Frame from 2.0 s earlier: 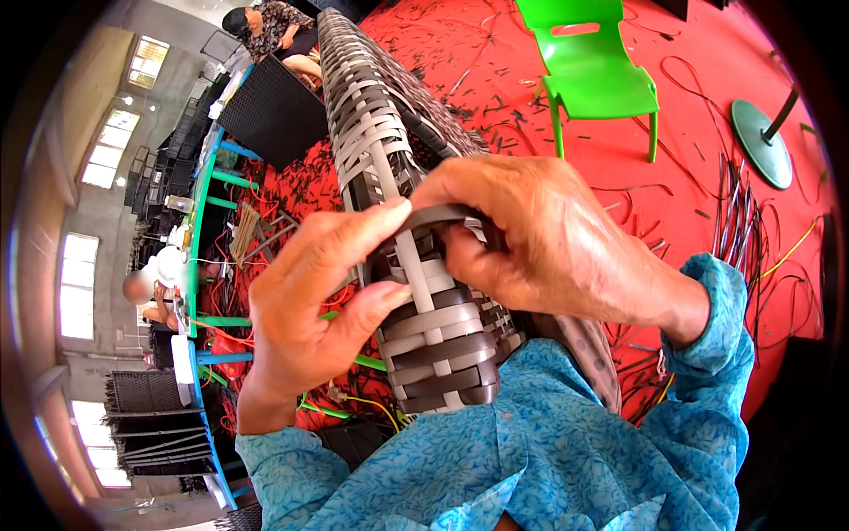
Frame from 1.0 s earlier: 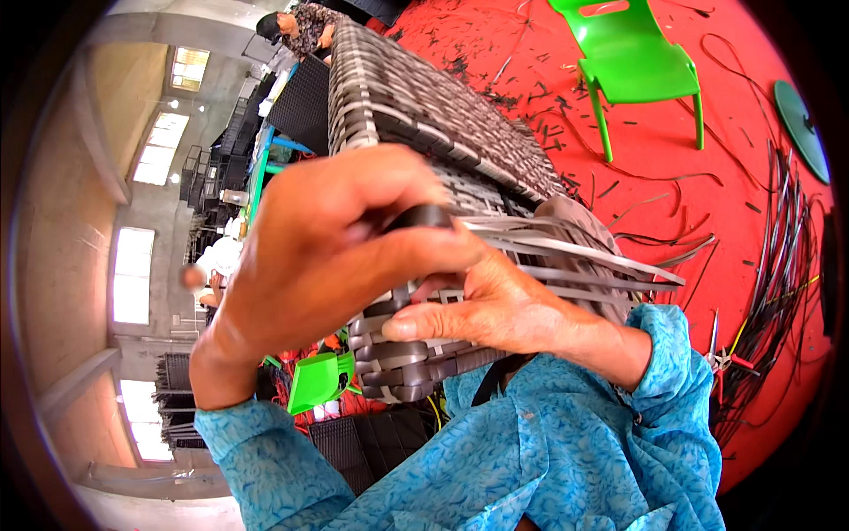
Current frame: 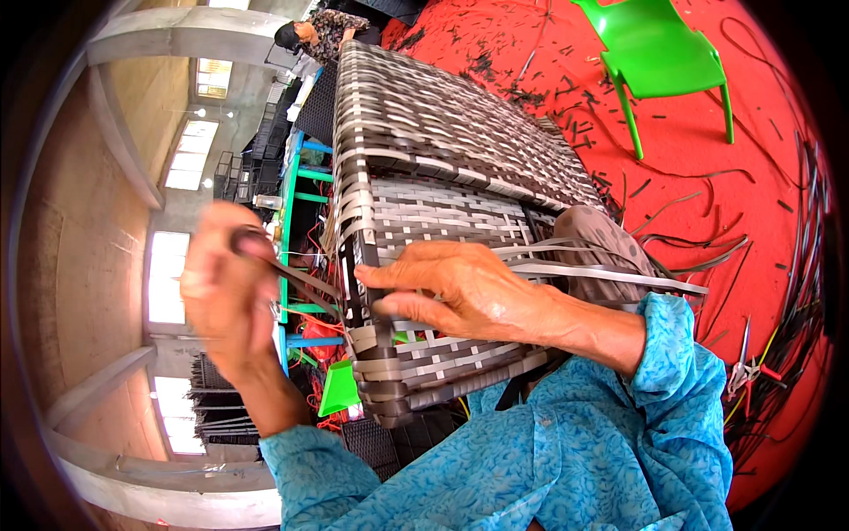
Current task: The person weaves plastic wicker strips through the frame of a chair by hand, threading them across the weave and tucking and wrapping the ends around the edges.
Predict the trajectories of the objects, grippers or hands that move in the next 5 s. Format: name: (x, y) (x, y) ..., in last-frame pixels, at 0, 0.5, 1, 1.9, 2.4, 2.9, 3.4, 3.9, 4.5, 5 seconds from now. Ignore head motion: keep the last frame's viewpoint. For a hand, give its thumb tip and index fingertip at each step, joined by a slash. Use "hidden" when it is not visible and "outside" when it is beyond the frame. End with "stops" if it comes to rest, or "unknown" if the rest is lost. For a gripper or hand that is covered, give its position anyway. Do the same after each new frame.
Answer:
woven wicker chair frame: (451, 219) (450, 200) (430, 249) (414, 278) (413, 251) (413, 251) (413, 251) (412, 270) (416, 262) (433, 246)
grey-brown plastic wicker strips: (272, 259) (354, 300) (484, 72) (333, 202) (398, 97) (463, 63) (554, 290) (457, 315) (430, 324) (466, 314)
left hand: (273, 261)/(270, 260) (341, 343)/(304, 225) (387, 318)/(323, 226) (186, 81)/(274, 34) (343, 233)/(354, 228) unknown
right hand: (392, 305)/(364, 279) (342, 334)/(350, 318) (365, 42)/(344, 83) (310, 265)/(344, 271) unknown

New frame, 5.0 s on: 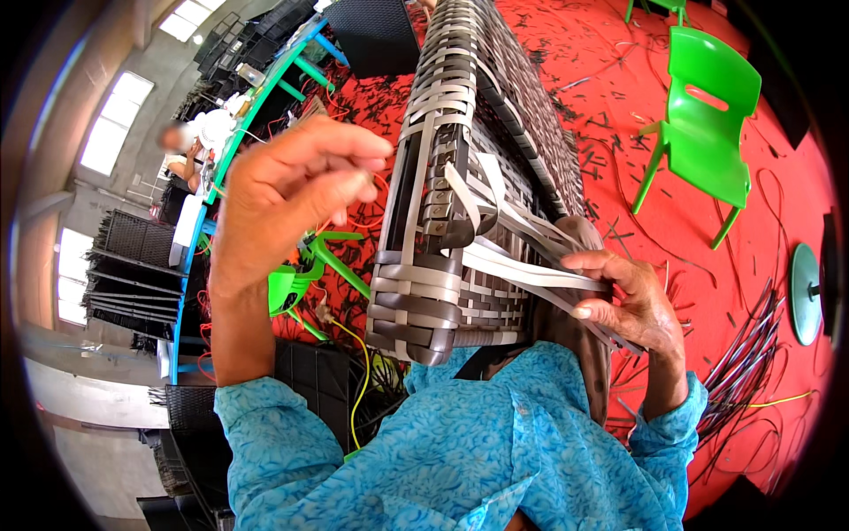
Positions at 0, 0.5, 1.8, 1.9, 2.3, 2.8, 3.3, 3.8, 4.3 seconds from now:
woven wicker chair frame: (478, 179) (484, 175) (464, 193) (474, 191) (478, 186) (459, 191) (460, 185) (478, 182) (474, 183)
grey-brown plastic wicker strips: (497, 263) (469, 245) (444, 215) (466, 208) (475, 205) (449, 225) (447, 229) (470, 259) (454, 261)
left hand: (348, 180)/(365, 152) (458, 266)/(455, 220) (404, 201)/(435, 183) (418, 208)/(457, 183) (432, 208)/(440, 183) (405, 223)/(405, 201) (434, 300)/(449, 237) (437, 288)/(422, 241) (422, 286)/(411, 249)
right hand: (574, 309)/(572, 267) (536, 295)/(531, 261) (480, 242)/(473, 216) (494, 241)/(491, 210) (512, 237)/(501, 214) (461, 262)/(459, 225) (473, 282)/(475, 248) (473, 309)/(476, 248) (475, 296)/(460, 250)

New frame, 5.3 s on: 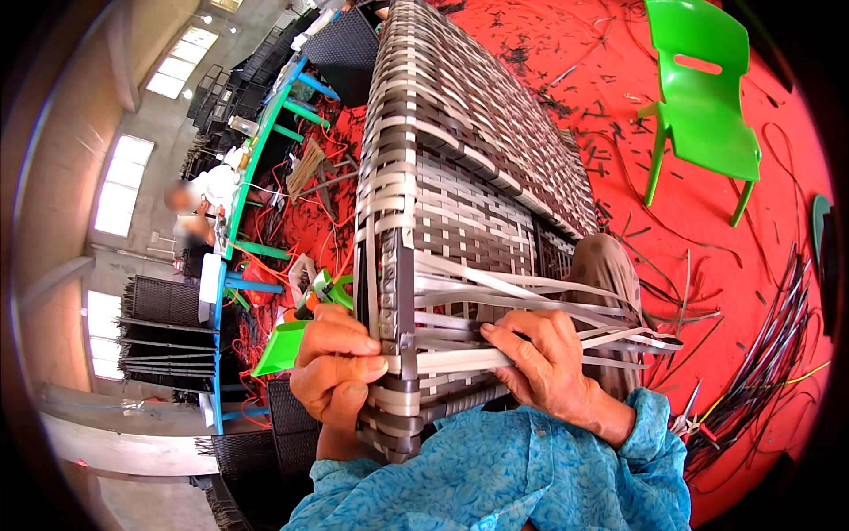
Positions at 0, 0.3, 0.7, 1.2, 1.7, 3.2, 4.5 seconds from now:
woven wicker chair frame: (464, 219) (470, 211) (479, 190) (487, 181) (491, 190) (396, 305) (415, 306)
grey-brown plastic wicker strips: (458, 360) (464, 363) (469, 358) (475, 357) (463, 369) (402, 349) (429, 360)
left hand: (367, 391)/(380, 367) (362, 384)/(374, 371) (351, 396)/(369, 375) (340, 388)/(361, 376) (348, 371)/(354, 370) (354, 377)/(345, 336) (410, 381)/(415, 352)
right hand: (499, 367)/(487, 326) (506, 369)/(481, 321) (508, 357)/(483, 312) (587, 283)/(546, 247) (525, 400)/(508, 342) (481, 354)/(425, 334) (529, 374)/(437, 341)

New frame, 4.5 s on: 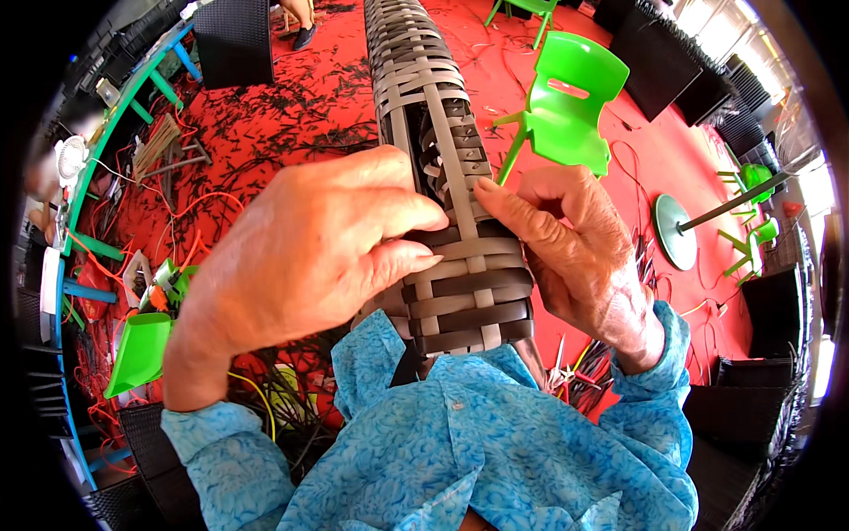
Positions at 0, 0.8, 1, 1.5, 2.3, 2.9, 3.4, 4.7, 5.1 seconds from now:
woven wicker chair frame: (438, 173) (443, 162) (465, 159) (454, 164) (446, 164) (475, 168) (489, 163) (488, 164) (506, 156)
grey-brown plastic wicker strips: (444, 234) (437, 230) (486, 223) (434, 218) (446, 177) (487, 218) (505, 204) (534, 199) (551, 171)
left hand: (423, 263)/(438, 219) (409, 248)/(393, 231) (417, 195)/(447, 186) (448, 234)/(414, 233) (439, 220)/(395, 207) (457, 253)/(457, 191) (486, 271)/(485, 177) (478, 257)/(476, 191) (510, 240)/(496, 175)
right hand: (524, 244)/(480, 192) (514, 249)/(487, 217) (529, 234)/(504, 198) (517, 243)/(486, 213) (508, 247)/(473, 199) (513, 264)/(510, 218) (523, 246)/(532, 210) (600, 176)/(587, 211) (608, 147)/(550, 198)

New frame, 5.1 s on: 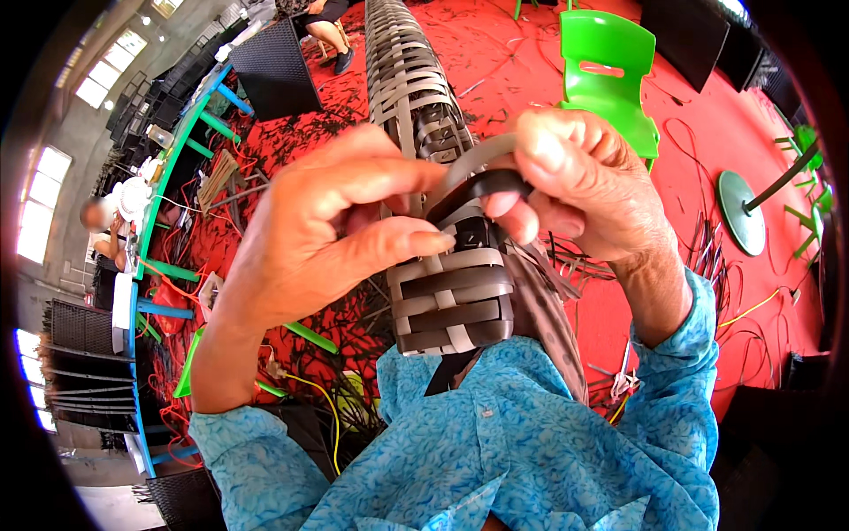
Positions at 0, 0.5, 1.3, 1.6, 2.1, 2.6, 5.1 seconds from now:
woven wicker chair frame: (431, 166) (426, 164) (419, 219) (420, 187) (413, 172) (413, 196) (462, 189)
grey-brown plastic wicker strips: (478, 170) (453, 184) (548, 159) (532, 128) (475, 138) (577, 85) (671, 320)
left hand: (438, 252)/(436, 186) (401, 233)/(414, 209) (540, 98)/(509, 118) (430, 130)/(435, 91) (407, 188)/(378, 208) unknown
right hand: (518, 126)/(491, 199) (478, 214)/(445, 194) (439, 215)/(447, 177) (420, 167)/(403, 160) (442, 223)/(423, 192) (428, 224)/(404, 179) (746, 51)/(723, 32)

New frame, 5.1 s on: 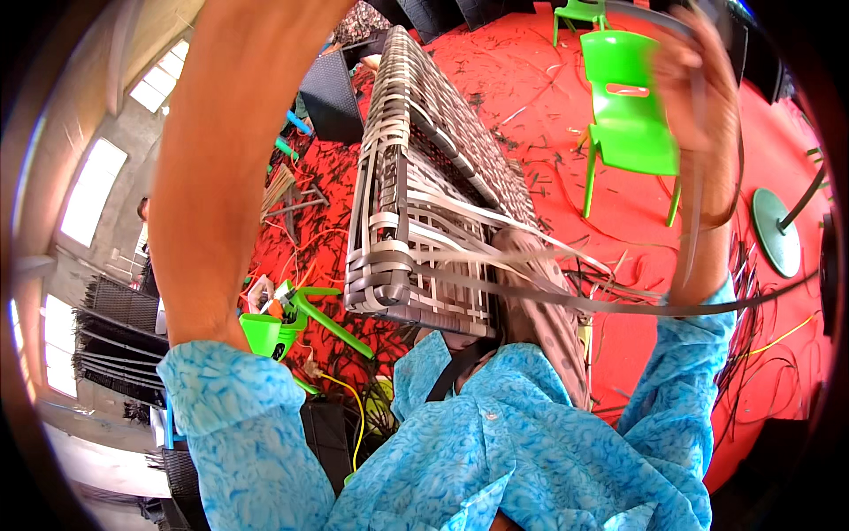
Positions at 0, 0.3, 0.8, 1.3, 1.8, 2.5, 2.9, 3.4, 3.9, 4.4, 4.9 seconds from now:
woven wicker chair frame: (438, 192) (438, 192) (426, 187) (421, 196) (419, 155) (433, 154) (441, 148) (443, 141) (431, 170) (432, 178) (433, 185)
grey-brown plastic wicker strips: (637, 305) (526, 271) (452, 240) (426, 247) (400, 240) (438, 262) (428, 274) (453, 272) (449, 269) (421, 264) (410, 255)
right hand: (703, 28)/(675, 16) (606, 295)/(604, 292) (625, 372)/(597, 367) (433, 285)/(438, 239) (438, 288)/(422, 207) (429, 206)/(412, 154) (414, 220)/(401, 160) (432, 84)/(423, 58) (435, 147)/(408, 114) (436, 217)/(403, 174) (438, 250)/(401, 208)

